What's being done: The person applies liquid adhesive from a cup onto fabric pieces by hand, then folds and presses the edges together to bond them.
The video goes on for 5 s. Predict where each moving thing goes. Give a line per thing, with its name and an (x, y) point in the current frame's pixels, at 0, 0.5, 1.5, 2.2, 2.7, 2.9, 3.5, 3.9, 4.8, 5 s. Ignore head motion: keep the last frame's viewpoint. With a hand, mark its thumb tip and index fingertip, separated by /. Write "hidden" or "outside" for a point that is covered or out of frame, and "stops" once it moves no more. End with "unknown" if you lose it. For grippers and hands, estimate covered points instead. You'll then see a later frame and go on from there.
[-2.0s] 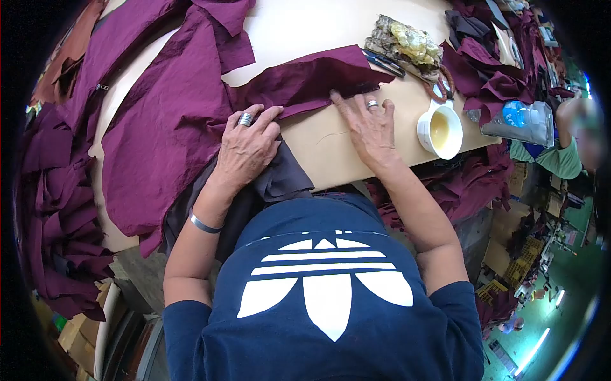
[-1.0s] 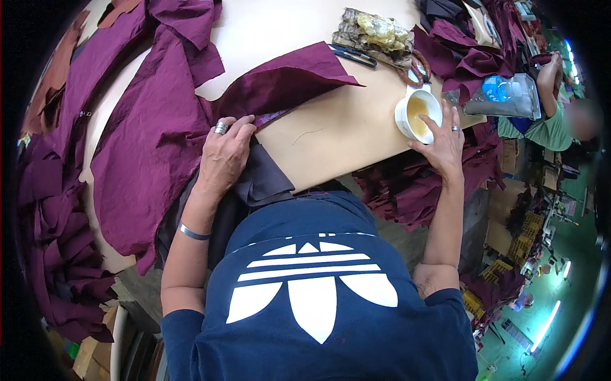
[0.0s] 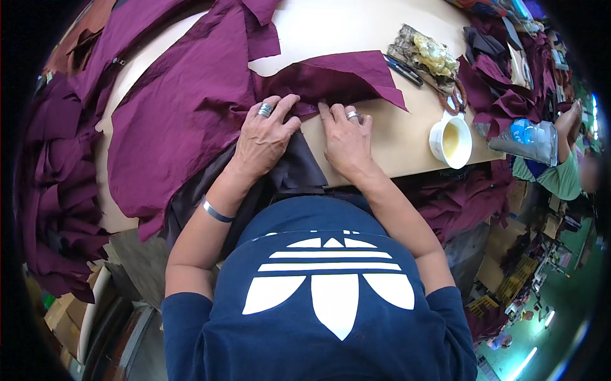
maroon garment piece with dark lining: (227, 119) (227, 119) (224, 126) (195, 152) (171, 115) (188, 91) (67, 128) (217, 113) (186, 122) (215, 120)
left hand: (288, 127)/(291, 121) (280, 130)/(283, 124) (280, 131)/(288, 116) (260, 165)/(247, 135) (124, 133)/(123, 144) (146, 95)/(117, 131) unknown
right hand: (332, 132)/(320, 105) (324, 127)/(312, 104) (320, 130)/(307, 118) (206, 93)/(156, 76) (221, 77)/(162, 23) (222, 141)/(159, 134) (397, 104)/(402, 83) (414, 106)/(436, 83) (376, 133)/(372, 86) (424, 111)/(430, 66)

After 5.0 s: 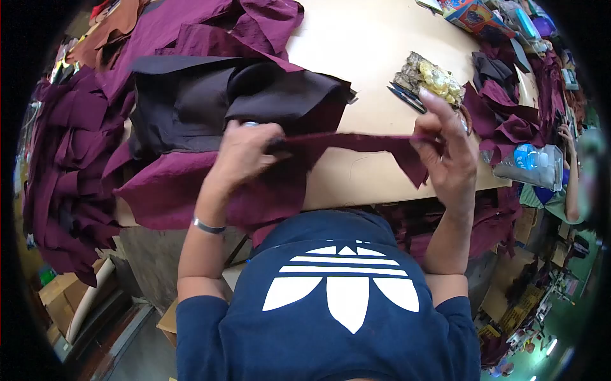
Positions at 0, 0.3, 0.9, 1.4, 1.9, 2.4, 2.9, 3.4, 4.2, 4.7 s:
maroon garment piece with dark lining: (229, 138) (200, 105) (237, 122) (237, 126) (235, 129) (245, 127) (244, 136) (255, 133) (259, 135) (253, 135)
left hand: (284, 156)/(276, 138) (155, 96)/(165, 62) (296, 164)/(310, 144) (301, 166)/(311, 146) outside unknown
right hand: (412, 139)/(414, 96) (344, 66)/(320, 26) (401, 144)/(395, 117) (396, 163)/(388, 133) (393, 166)/(388, 145) (395, 165)/(388, 137) (393, 167)/(388, 143) (393, 168)/(388, 141) (394, 168)/(388, 142) (393, 171)/(391, 146)

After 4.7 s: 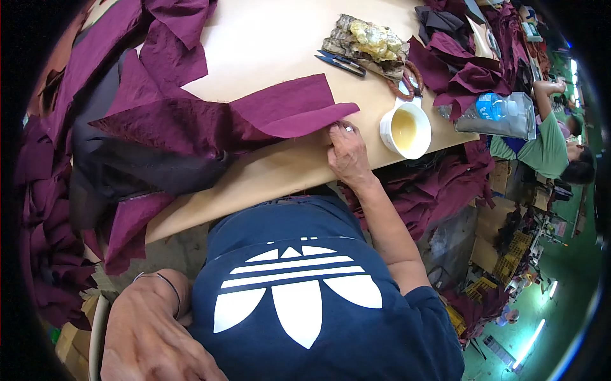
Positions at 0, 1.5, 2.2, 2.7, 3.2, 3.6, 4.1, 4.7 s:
maroon garment piece with dark lining: (177, 143) (167, 138) (166, 143) stops
right hand: (335, 145)/(326, 119) (388, 157)/(401, 136) (343, 122)/(332, 95) (332, 117)/(334, 99) (327, 123)/(322, 102) (333, 119)/(317, 92) (292, 138)/(273, 113) (397, 160)/(407, 133)

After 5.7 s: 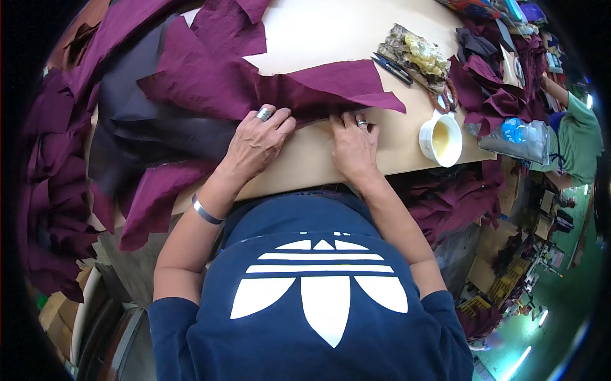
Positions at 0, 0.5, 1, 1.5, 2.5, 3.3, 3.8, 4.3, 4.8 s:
maroon garment piece with dark lining: (210, 116) (208, 119) (206, 118) (204, 123) (209, 114) (202, 116) (177, 124) (179, 116) (167, 120)
glue-crusted cardboard piece: (414, 55) (414, 55) (414, 55) (414, 55) (413, 54) (450, 135) (450, 138) (447, 143) (447, 143)
left hand: (282, 132)/(289, 123) (281, 128)/(279, 123) (272, 139)/(269, 136) (270, 141)/(266, 137) (271, 142)/(269, 138) (276, 137)/(271, 132) (265, 136)/(267, 118) (258, 97)/(256, 68) (242, 108)/(237, 92)
right hand: (340, 138)/(330, 111) (339, 129)/(334, 104) (315, 138)/(299, 112) (306, 140)/(287, 124) (429, 63)/(439, 31) (455, 148)/(488, 125) (458, 149)/(474, 143) (465, 146)/(501, 132) (314, 101)/(276, 55)

